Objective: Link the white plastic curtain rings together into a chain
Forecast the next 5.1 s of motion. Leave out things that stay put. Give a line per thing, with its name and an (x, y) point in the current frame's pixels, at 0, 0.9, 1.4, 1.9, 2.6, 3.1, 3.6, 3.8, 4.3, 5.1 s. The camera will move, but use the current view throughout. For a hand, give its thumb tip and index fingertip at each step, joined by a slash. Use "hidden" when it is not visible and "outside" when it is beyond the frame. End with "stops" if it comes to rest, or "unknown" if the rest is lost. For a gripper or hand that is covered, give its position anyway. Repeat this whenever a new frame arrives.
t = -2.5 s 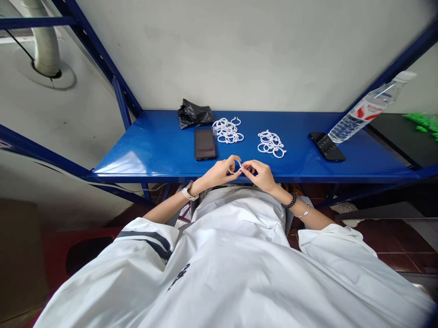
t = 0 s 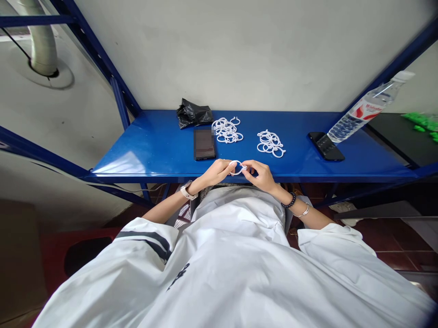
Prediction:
left hand: (237, 162)/(233, 176) (238, 163)/(237, 170) (243, 175)/(240, 166) (243, 175)/(240, 165) (242, 174)/(240, 165) (242, 174)/(240, 164) (241, 172)/(241, 158) (241, 169)/(241, 157) (234, 158)/(234, 166) (235, 160)/(230, 171)

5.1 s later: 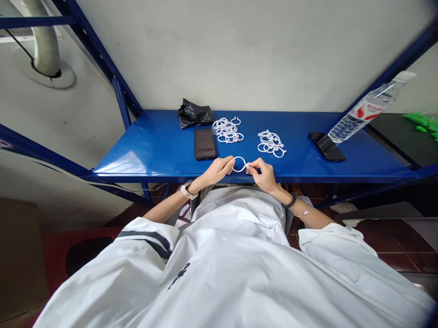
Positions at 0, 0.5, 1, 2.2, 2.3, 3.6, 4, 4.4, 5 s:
left hand: (236, 160)/(230, 171) (238, 163)/(235, 169) (240, 169)/(240, 170) (241, 170)/(235, 171) (242, 171)/(235, 171) (243, 176)/(240, 164) (243, 177)/(234, 171) (242, 177)/(233, 171) (242, 173)/(238, 163)
right hand: (247, 166)/(249, 169) (247, 164)/(244, 161) (249, 160)/(245, 157) (245, 164)/(243, 161) (246, 164)/(244, 162) (248, 166)/(248, 168) (246, 169)/(246, 170) (245, 169)/(245, 171) (245, 167)/(244, 166)

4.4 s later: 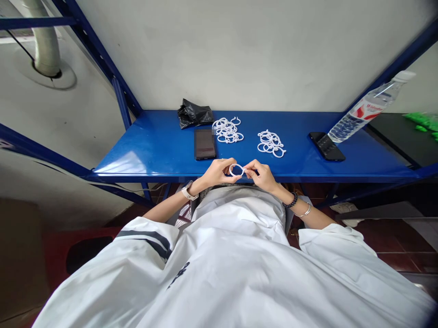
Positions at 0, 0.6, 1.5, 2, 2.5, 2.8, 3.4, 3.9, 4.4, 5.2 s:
white plastic curtain ring: (237, 170) (237, 165) (264, 143) hidden hidden hidden hidden hidden hidden hidden
white plastic curtain ring: hidden hidden (238, 137) (237, 142) (234, 147) (236, 145) (237, 151) (237, 154) (239, 159) (239, 166)
left hand: (242, 177)/(232, 171) (241, 172)/(237, 163) (239, 169)/(236, 174) (239, 169)/(236, 173) (231, 161)/(233, 161) (230, 159)/(232, 148) (233, 164)/(237, 155) (234, 164)/(236, 150) (243, 174)/(244, 156) (244, 174)/(248, 155)
right hand: (244, 169)/(244, 171) (244, 167)/(243, 166) (258, 143)/(255, 139) (242, 146)/(241, 146) (238, 149)/(237, 151) (243, 143)/(242, 145) (243, 144)/(241, 146) (241, 149)/(242, 152) (243, 164)/(245, 164) (241, 167)/(244, 166)

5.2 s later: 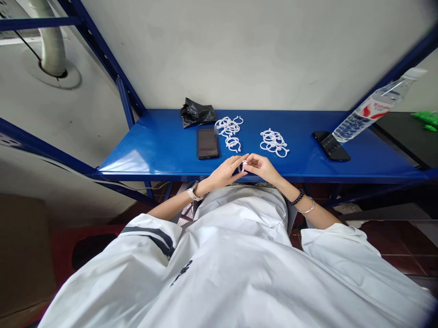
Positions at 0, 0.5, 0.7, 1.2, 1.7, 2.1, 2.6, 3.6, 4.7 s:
left hand: (247, 173)/(251, 155) (246, 173)/(249, 155) (246, 172)/(247, 162) (246, 171)/(244, 162) (245, 171)/(242, 162) (245, 170)/(242, 164) (244, 168)/(242, 167) (243, 164)/(242, 163) (247, 171)/(243, 162)

